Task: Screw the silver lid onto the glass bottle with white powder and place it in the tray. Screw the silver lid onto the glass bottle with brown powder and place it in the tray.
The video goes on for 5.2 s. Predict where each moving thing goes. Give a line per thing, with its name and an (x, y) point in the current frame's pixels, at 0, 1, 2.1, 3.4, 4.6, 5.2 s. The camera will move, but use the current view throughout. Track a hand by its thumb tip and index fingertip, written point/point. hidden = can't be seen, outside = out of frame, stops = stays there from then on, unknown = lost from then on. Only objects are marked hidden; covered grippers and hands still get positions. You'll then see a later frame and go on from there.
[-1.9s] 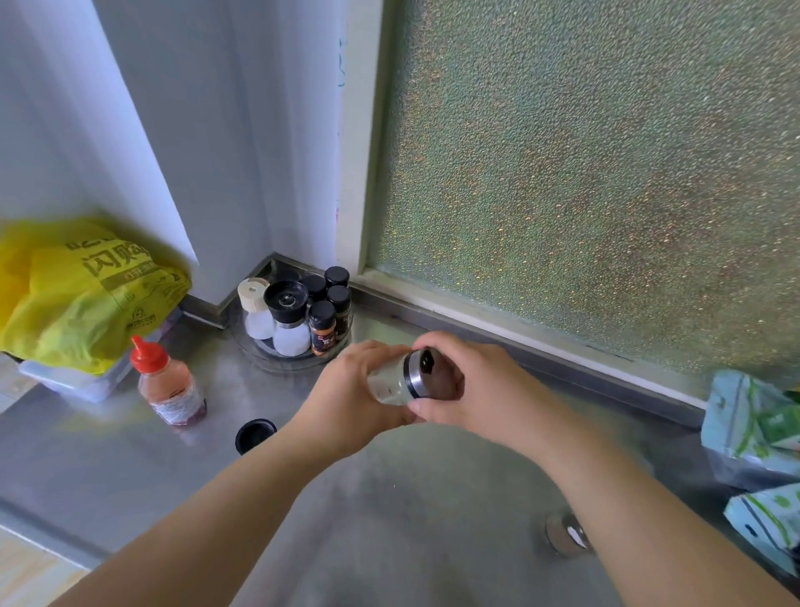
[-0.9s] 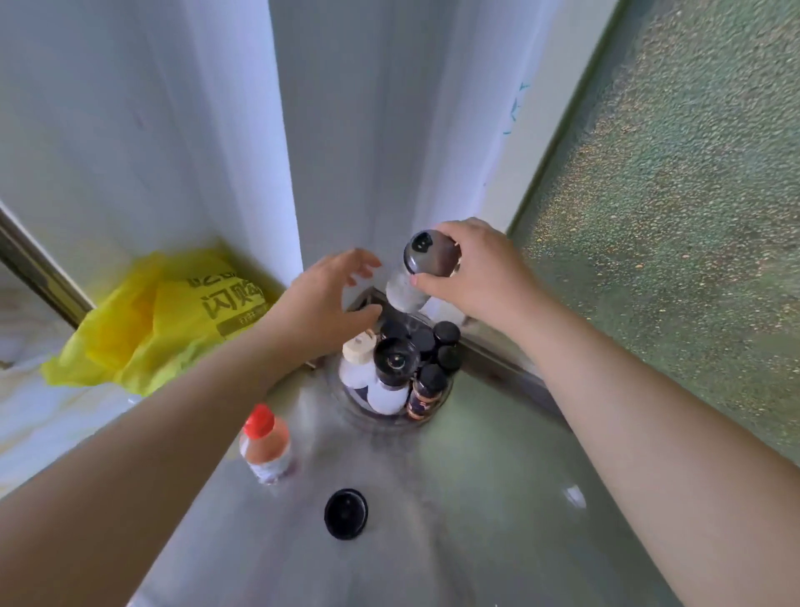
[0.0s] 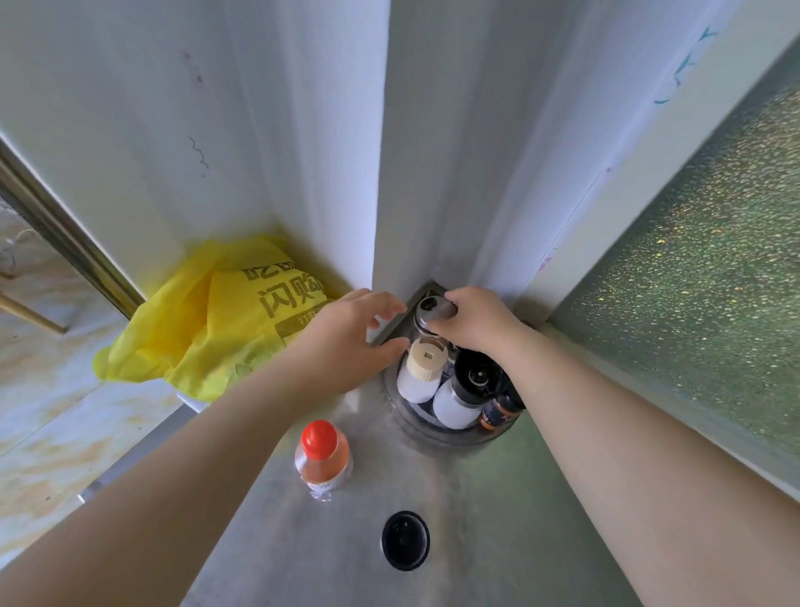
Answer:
silver-lidded glass bottle with white powder: (431, 320) hidden (424, 336) stops
silver lid with black inside: (405, 539) (405, 539) (405, 539) (499, 581) outside outside
left hand: (409, 337)/(409, 304) outside outside outside/(464, 557) outside/(529, 552) outside/(567, 566)
right hand: (431, 320)/(439, 317) outside (428, 600)/(431, 526) outside/(477, 568) outside/(556, 566) outside/(589, 541)

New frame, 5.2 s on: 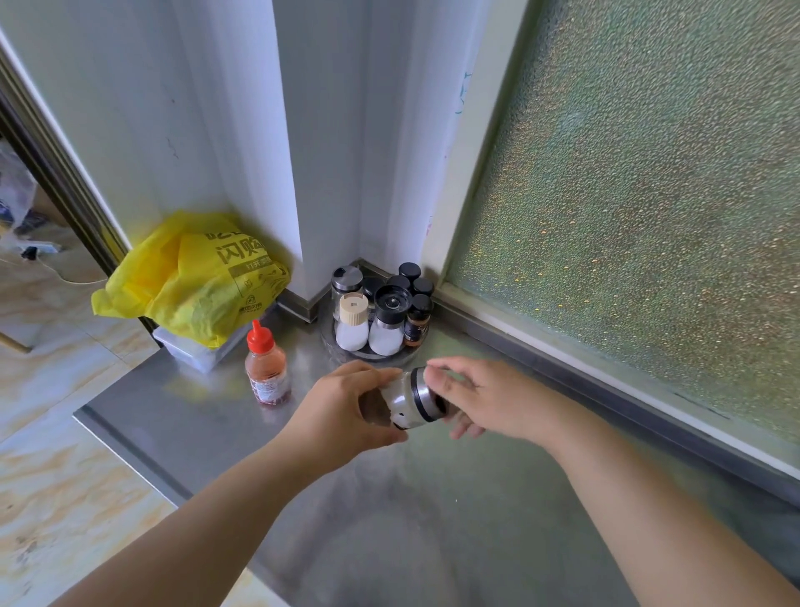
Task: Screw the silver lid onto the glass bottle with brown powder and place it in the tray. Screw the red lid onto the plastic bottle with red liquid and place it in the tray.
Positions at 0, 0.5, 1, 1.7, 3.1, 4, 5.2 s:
glass bottle with brown powder: (391, 402) (403, 405) (419, 395) (371, 324) (372, 271) stops
silver lid with black inside: (428, 393) (445, 397) (455, 389) (399, 312) (374, 264) stops
small clear nozzle cap: hidden hidden hidden hidden hidden (531, 433) (264, 323)
left hand: (405, 436)/(405, 371) (424, 441)/(422, 374) (437, 428)/(428, 357) (390, 353)/(386, 300) (327, 274)/(335, 255) (471, 417)/(478, 395) (270, 357)/(256, 331)
right hand: (414, 384)/(416, 354) (438, 424)/(427, 375) (438, 383)/(452, 383) (378, 322)/(388, 302) (367, 266)/(375, 247) (527, 425)/(538, 421) (244, 311)/(237, 316)

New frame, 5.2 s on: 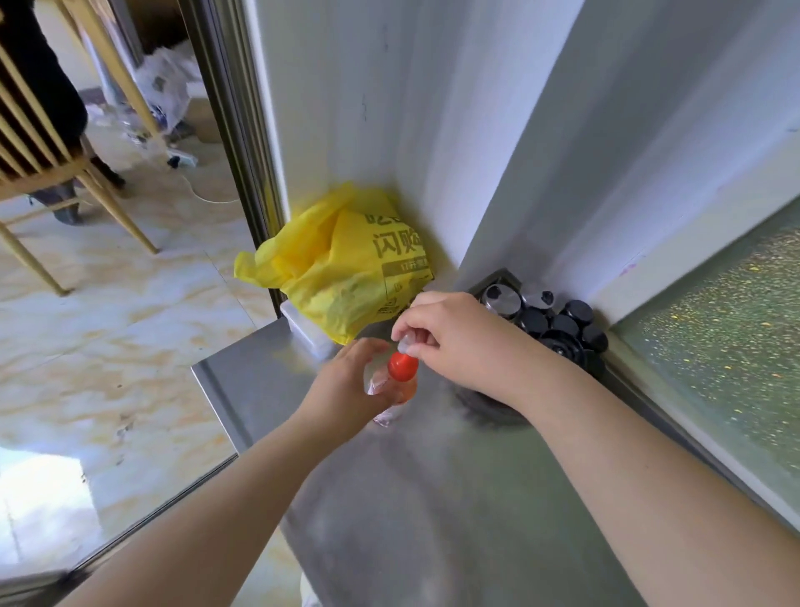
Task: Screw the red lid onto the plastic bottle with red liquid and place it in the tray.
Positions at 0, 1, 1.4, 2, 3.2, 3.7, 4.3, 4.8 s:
plastic bottle with red nozzle: (392, 386) (506, 388) (551, 420) (596, 466) (571, 479) (533, 438) (523, 386) (517, 374)
small clear nozzle cap: (406, 342) (597, 394) (656, 457) (744, 525) (674, 500) (594, 419) (563, 356) (561, 345)
left hand: (410, 391)/(396, 348) (532, 424)/(535, 362) (584, 471)/(593, 399) (644, 533)/(654, 452) (623, 540)/(638, 477) (558, 482)/(551, 416) (511, 361)/(523, 328) (488, 350)/(507, 319)
right hand: (403, 338)/(392, 338) (582, 401)/(586, 400) (648, 448)/(665, 465) (723, 526)/(728, 512) (646, 515)/(639, 473) (562, 444)/(571, 411) (540, 370)/(555, 350) (537, 358)/(548, 335)

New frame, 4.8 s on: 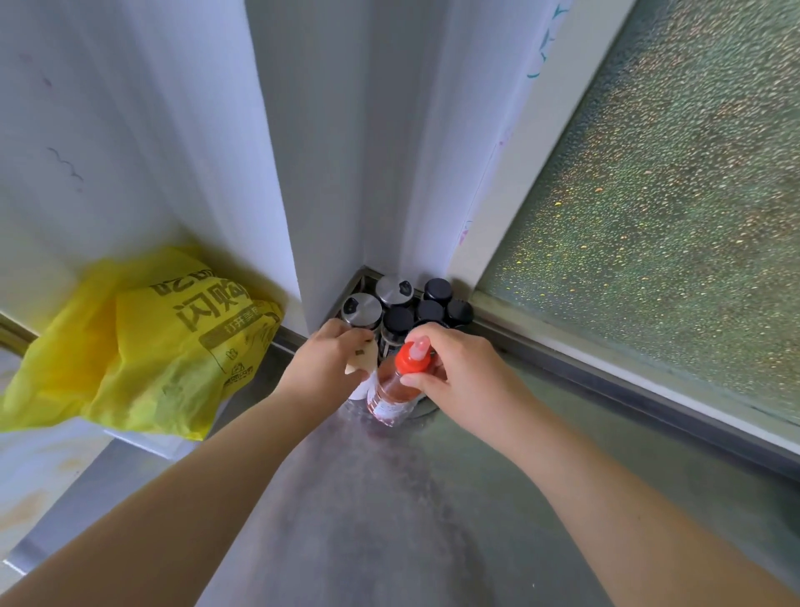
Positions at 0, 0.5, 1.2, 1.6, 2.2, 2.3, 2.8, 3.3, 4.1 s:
silver-lidded glass bottle with white powder: (361, 315) (361, 315) (361, 315) (361, 315) (361, 315) (361, 315) (363, 296) (366, 294) (372, 290)
glass bottle with brown powder: (394, 295) (394, 295) (397, 288) (399, 289) (391, 276) (393, 277) (399, 279) (405, 281) (405, 281)
silver lid with black inside: (395, 289) (395, 289) (397, 283) (399, 284) (392, 272) (393, 272) (400, 274) (407, 275) (407, 275)
plastic bottle with red nozzle: (398, 386) (394, 374) (380, 363) (373, 362) (376, 364) (376, 362) (373, 361) (371, 371) (367, 361)
small clear nozzle cap: (420, 348) (407, 336) (392, 327) (385, 325) (386, 329) (385, 326) (383, 326) (378, 341) (380, 330)
white shaker with beige cap: (361, 364) (356, 349) (348, 327) (348, 327) (348, 327) (348, 327) (348, 327) (347, 333) (348, 318)
left hand: (364, 370)/(372, 329) (377, 394)/(384, 351) (392, 382)/(382, 347) (385, 370)/(376, 338) (387, 384)/(378, 334) (387, 384)/(378, 332) (387, 378)/(376, 330) (378, 394)/(370, 342) (378, 379)/(370, 332)
right hand: (402, 371)/(405, 341) (394, 367)/(395, 335) (385, 289)/(389, 263) (389, 296)/(387, 270) (380, 287)/(372, 245) (369, 308)/(351, 267) (362, 307)/(349, 262) (354, 327)/(322, 321) (406, 334)/(397, 318)

